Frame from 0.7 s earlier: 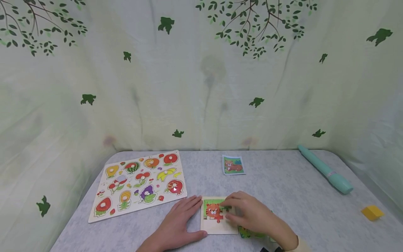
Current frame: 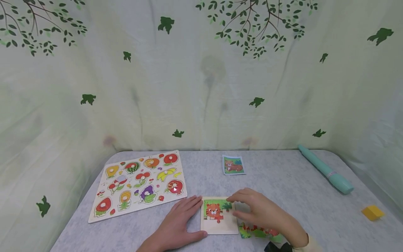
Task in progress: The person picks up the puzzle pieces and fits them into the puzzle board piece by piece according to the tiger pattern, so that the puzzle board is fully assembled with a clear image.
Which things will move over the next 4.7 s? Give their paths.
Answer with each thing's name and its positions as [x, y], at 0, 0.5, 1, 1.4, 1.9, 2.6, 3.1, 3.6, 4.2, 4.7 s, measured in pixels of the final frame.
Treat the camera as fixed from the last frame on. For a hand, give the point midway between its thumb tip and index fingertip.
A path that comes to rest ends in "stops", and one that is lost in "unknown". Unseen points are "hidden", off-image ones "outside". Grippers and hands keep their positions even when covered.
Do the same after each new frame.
orange striped tiger body puzzle piece: [269, 216] [269, 216] [269, 216] [269, 216] [269, 216] [267, 215] [267, 214] [262, 212] stops
right hand: [223, 208] [230, 207] [239, 203] [244, 203] [248, 204] [254, 212] stops

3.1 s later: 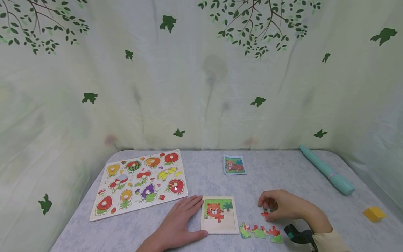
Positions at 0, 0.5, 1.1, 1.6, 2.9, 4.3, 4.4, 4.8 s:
orange striped tiger body puzzle piece: [268, 214] [263, 212] [264, 212] [263, 211] [254, 206] [239, 208] [237, 208] [234, 210]
right hand: [256, 214] [252, 212] [257, 213] [255, 213] [247, 206] [231, 208] [231, 209] [227, 210]

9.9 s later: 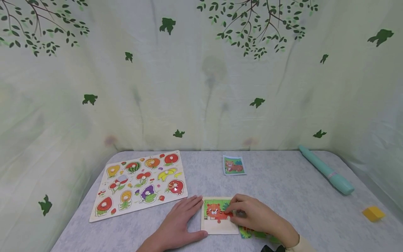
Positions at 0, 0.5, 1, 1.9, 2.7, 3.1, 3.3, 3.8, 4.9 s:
green foliage corner puzzle piece: [245, 232] [245, 232] [245, 232] [245, 232] [245, 231] [245, 230] [245, 230] [245, 230] [233, 222]
right hand: [220, 217] [221, 217] [222, 217] [233, 225] [238, 231] [238, 231] [239, 232] [238, 231] [227, 221]

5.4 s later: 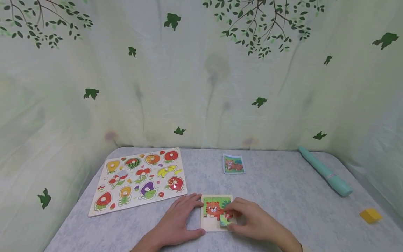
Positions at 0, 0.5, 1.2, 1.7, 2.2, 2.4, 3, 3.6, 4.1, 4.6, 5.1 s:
green foliage corner puzzle piece: [225, 220] [218, 221] [212, 221] [210, 222] stops
right hand: [219, 219] [213, 219] [207, 222] [205, 225] stops

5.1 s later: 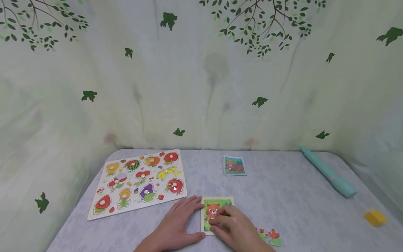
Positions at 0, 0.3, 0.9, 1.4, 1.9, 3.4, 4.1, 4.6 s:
right hand: [203, 226] [203, 226] [202, 226] [201, 230] [212, 226] [240, 218] [248, 226] [246, 223]

